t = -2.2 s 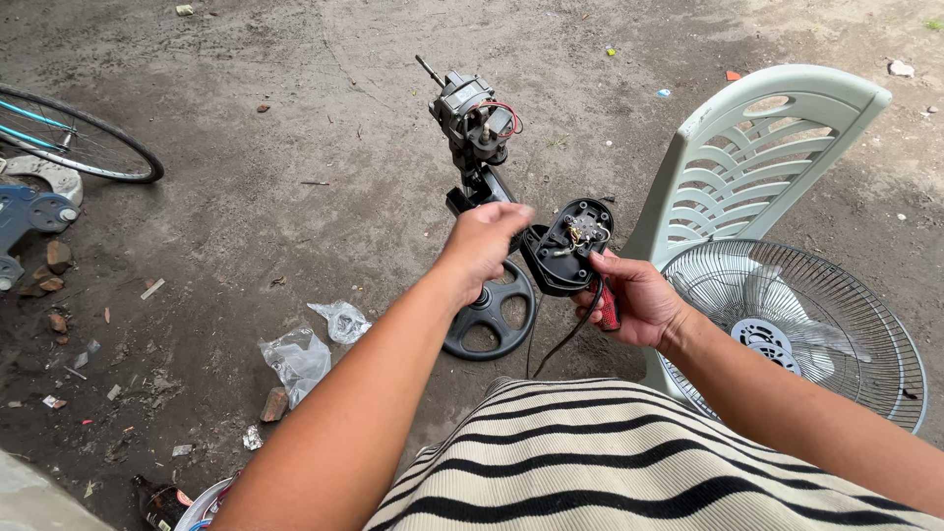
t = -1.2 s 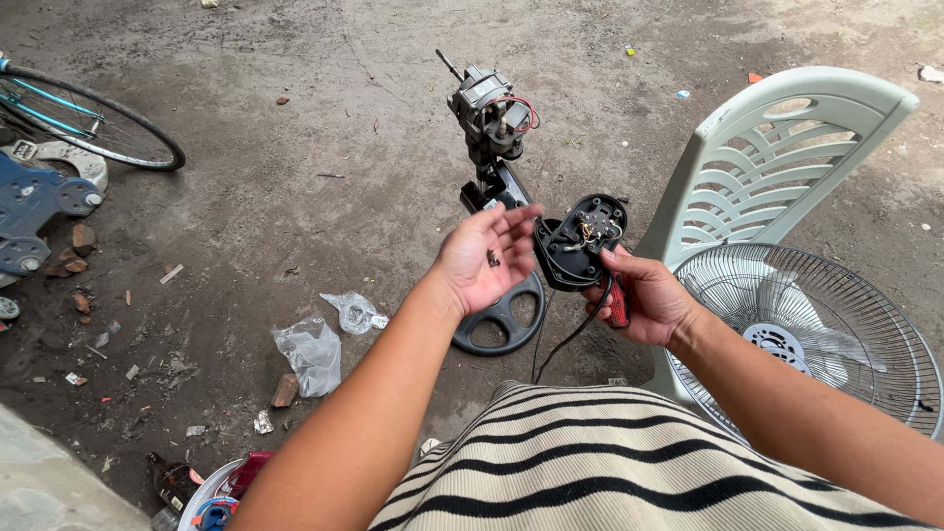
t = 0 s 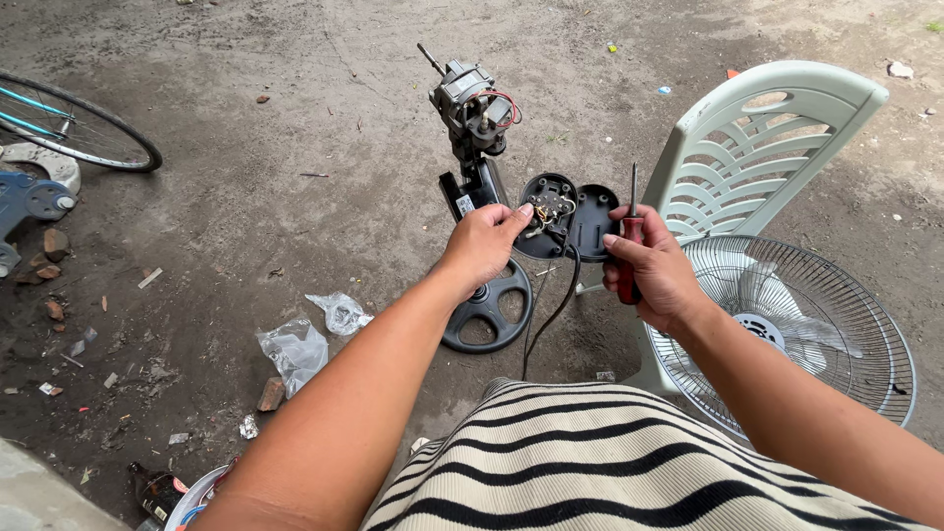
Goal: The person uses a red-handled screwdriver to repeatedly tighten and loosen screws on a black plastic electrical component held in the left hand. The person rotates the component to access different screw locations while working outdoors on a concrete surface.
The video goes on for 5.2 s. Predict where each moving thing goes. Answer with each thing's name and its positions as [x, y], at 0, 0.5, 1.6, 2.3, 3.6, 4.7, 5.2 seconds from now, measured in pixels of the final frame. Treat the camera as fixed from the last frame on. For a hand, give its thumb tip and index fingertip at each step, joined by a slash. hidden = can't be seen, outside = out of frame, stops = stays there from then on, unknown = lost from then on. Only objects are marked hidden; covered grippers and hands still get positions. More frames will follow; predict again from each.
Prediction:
red-handled screwdriver: [630, 243] [667, 224] [587, 177] [583, 183] [590, 198] [606, 218] [604, 211]
black fan switch housing with wiring: [547, 212] [534, 207] [541, 210] [546, 208] [539, 219] [552, 234] [549, 227]
black oval plastic cover: [594, 221] [619, 201] [558, 181] [551, 198] [543, 207] [554, 222] [552, 213]
left hand: [531, 208]/[520, 239] [513, 194]/[510, 231] [517, 199]/[533, 212] [510, 190]/[532, 209] [520, 174]/[534, 215] [487, 186]/[501, 188] [558, 158]/[554, 160]
right hand: [606, 238]/[613, 218] [644, 222]/[645, 196] [548, 202]/[596, 198] [549, 204]/[592, 205] [554, 198]/[552, 188] [577, 215]/[587, 224] [576, 205]/[584, 219]

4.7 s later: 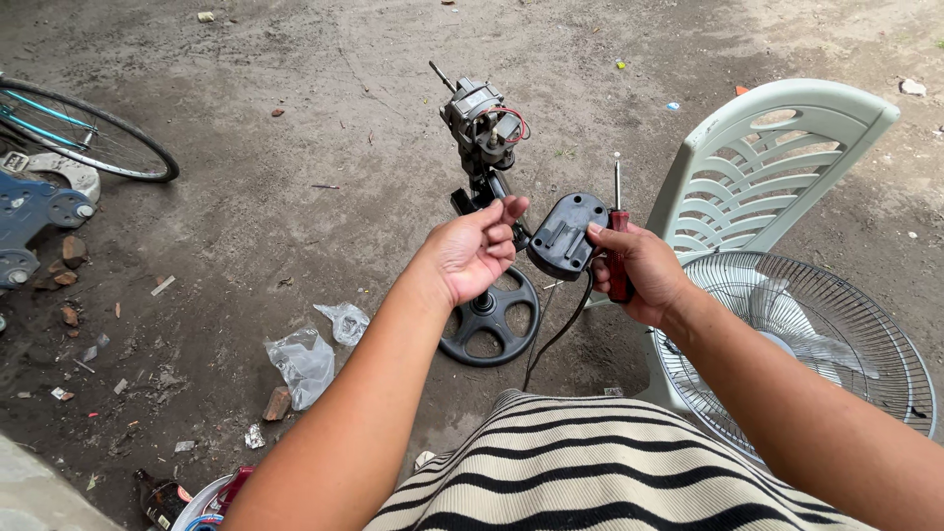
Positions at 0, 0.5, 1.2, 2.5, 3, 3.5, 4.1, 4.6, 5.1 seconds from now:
red-handled screwdriver: [618, 230] [616, 223] [621, 216] [603, 221] [637, 158] [613, 158] [614, 161] [603, 163] [597, 163]
black fan switch housing with wiring: [563, 245] [561, 238] [563, 231] [548, 230] [545, 236] stops
black oval plastic cover: [566, 233] [565, 225] [569, 221] [550, 219] [546, 224] stops
left hand: [501, 197]/[514, 199] [571, 170]/[566, 172] [580, 193]/[578, 177] [547, 201]/[548, 226] [550, 224]/[538, 235] stops
right hand: [589, 227]/[599, 235] [588, 217]/[596, 231] [593, 212]/[600, 226] [580, 221]/[579, 235] [652, 167]/[647, 141] [621, 165]/[611, 148] [625, 169]/[615, 153] [569, 167]/[586, 126] [612, 133]/[647, 127]

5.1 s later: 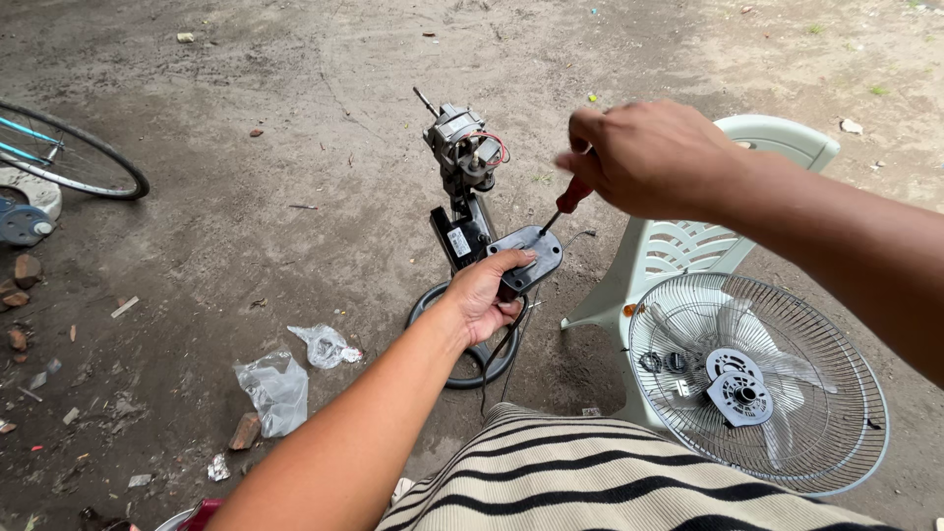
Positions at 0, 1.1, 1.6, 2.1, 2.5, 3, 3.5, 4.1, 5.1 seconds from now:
red-handled screwdriver: [572, 195] [598, 229] [609, 258] [619, 255] [602, 265] [595, 270] [598, 266] [589, 253] [589, 258]
black fan switch housing with wiring: [524, 265] [530, 279] [531, 300] [531, 286] [517, 282] [513, 271] [515, 267] stops
black oval plastic cover: [527, 257] [533, 272] [537, 296] [535, 282] [523, 280] [518, 269] [520, 265] stops
left hand: [528, 255]/[521, 262] [537, 277]/[530, 279] [544, 302]/[544, 297] [545, 287]/[546, 280] [531, 285]/[532, 274] [530, 277]/[528, 265] [529, 276]/[527, 261] [528, 274]/[528, 260] [526, 270]/[525, 252]
right hand: [586, 168]/[618, 162] [592, 236]/[616, 209] [619, 247]/[652, 249] [627, 273]/[647, 251] [614, 281]/[630, 258] [605, 270]/[612, 290] [600, 280]/[607, 273] [596, 272]/[599, 253] [589, 263]/[597, 268]

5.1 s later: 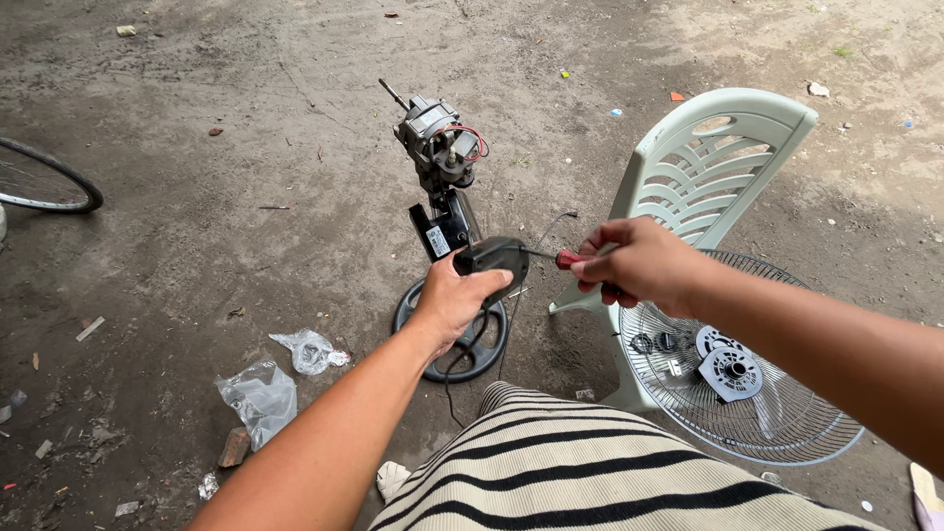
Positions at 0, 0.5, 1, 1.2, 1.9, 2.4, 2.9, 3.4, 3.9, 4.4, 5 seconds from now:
red-handled screwdriver: [571, 261] [571, 253] [567, 246] [573, 247] [569, 246] [565, 250] [572, 239] [569, 237] [572, 229] [573, 248] [564, 270]
left hand: [507, 276]/[505, 257] [510, 273]/[510, 259] [508, 263]/[504, 254] [508, 262]/[495, 253] [502, 269]/[496, 255] [501, 271]/[494, 259] [499, 269]/[495, 256] [501, 266]/[494, 267] [502, 261]/[492, 261] [498, 266]/[496, 259] [492, 273]/[488, 272]
right hand: [572, 267]/[580, 271] [572, 267]/[581, 263] [590, 257]/[583, 245] [576, 264]/[585, 263] [586, 256]/[599, 255] [585, 237]/[591, 251] [586, 253]/[598, 238] [592, 256]/[590, 227] [593, 248]/[593, 218] [588, 226]/[600, 270] [579, 287]/[605, 277]

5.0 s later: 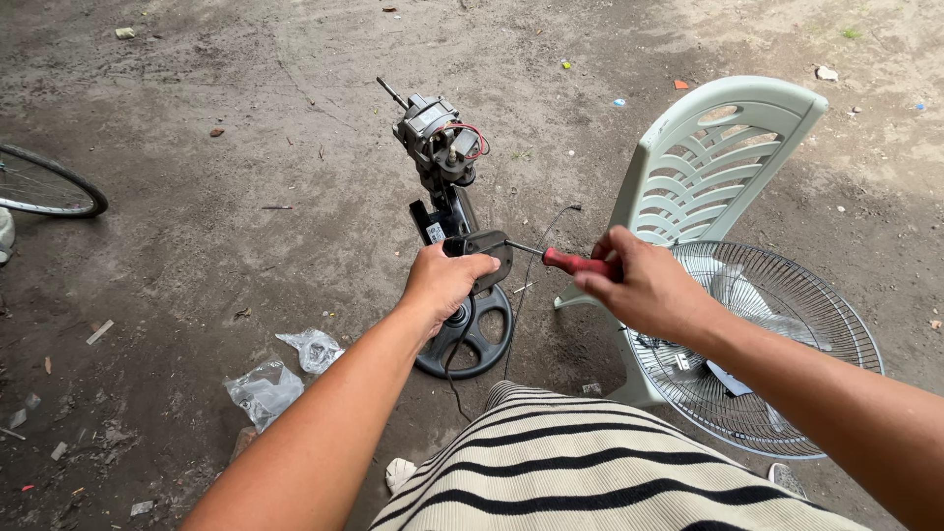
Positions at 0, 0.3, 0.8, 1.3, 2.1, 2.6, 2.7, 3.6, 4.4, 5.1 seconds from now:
red-handled screwdriver: [565, 261] [561, 268] [562, 279] [559, 279] [563, 278] [559, 274] [558, 278] [563, 282] [560, 258] [555, 250]
right hand: [580, 278]/[606, 268] [581, 275]/[591, 287] [568, 299]/[585, 285] [582, 276]/[572, 296] [564, 306]/[588, 281] [586, 273]/[579, 296] [580, 277]/[579, 305] [588, 271]/[560, 310] [608, 284]/[568, 258] [592, 271]/[577, 242]

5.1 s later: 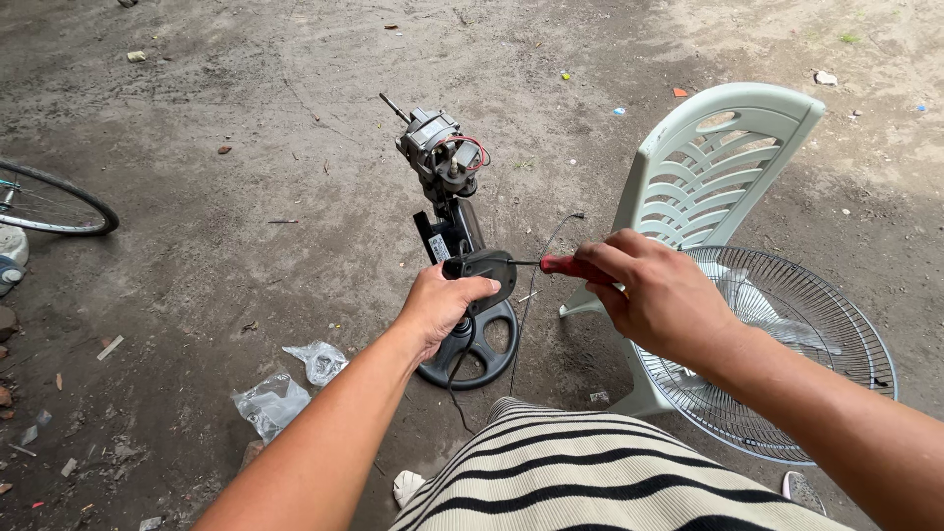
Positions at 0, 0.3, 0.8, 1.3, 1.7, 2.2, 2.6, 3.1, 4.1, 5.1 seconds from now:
red-handled screwdriver: [561, 264] [560, 261] [571, 251] [595, 252] [562, 245] [564, 247] [568, 242] [570, 239] [574, 235] [571, 221]
black fan switch housing with wiring: [478, 280] [476, 279] [486, 285] [496, 272] [508, 270] [523, 276] [531, 274] [526, 271] [519, 274] [518, 255]
black oval plastic cover: [485, 279] [483, 278] [492, 282] [498, 262] [511, 260] [524, 267] [533, 265] [529, 264] [522, 265] [521, 248]
left hand: [494, 286]/[494, 276] [494, 285]/[494, 275] [501, 283]/[497, 277] [490, 259]/[496, 262] [469, 261]/[482, 283] [484, 235]/[505, 239] [509, 232]/[527, 230] [503, 214]/[521, 235] [542, 220]/[546, 221] [552, 216]/[514, 201]
right hand: [597, 285]/[581, 256] [584, 285]/[576, 249] [589, 266]/[588, 246] [560, 278]/[565, 267] [524, 260]/[537, 277] [528, 265]/[546, 280] [532, 261]/[550, 275] [533, 262]/[547, 277] [538, 254]/[552, 275] [537, 240]/[547, 256]

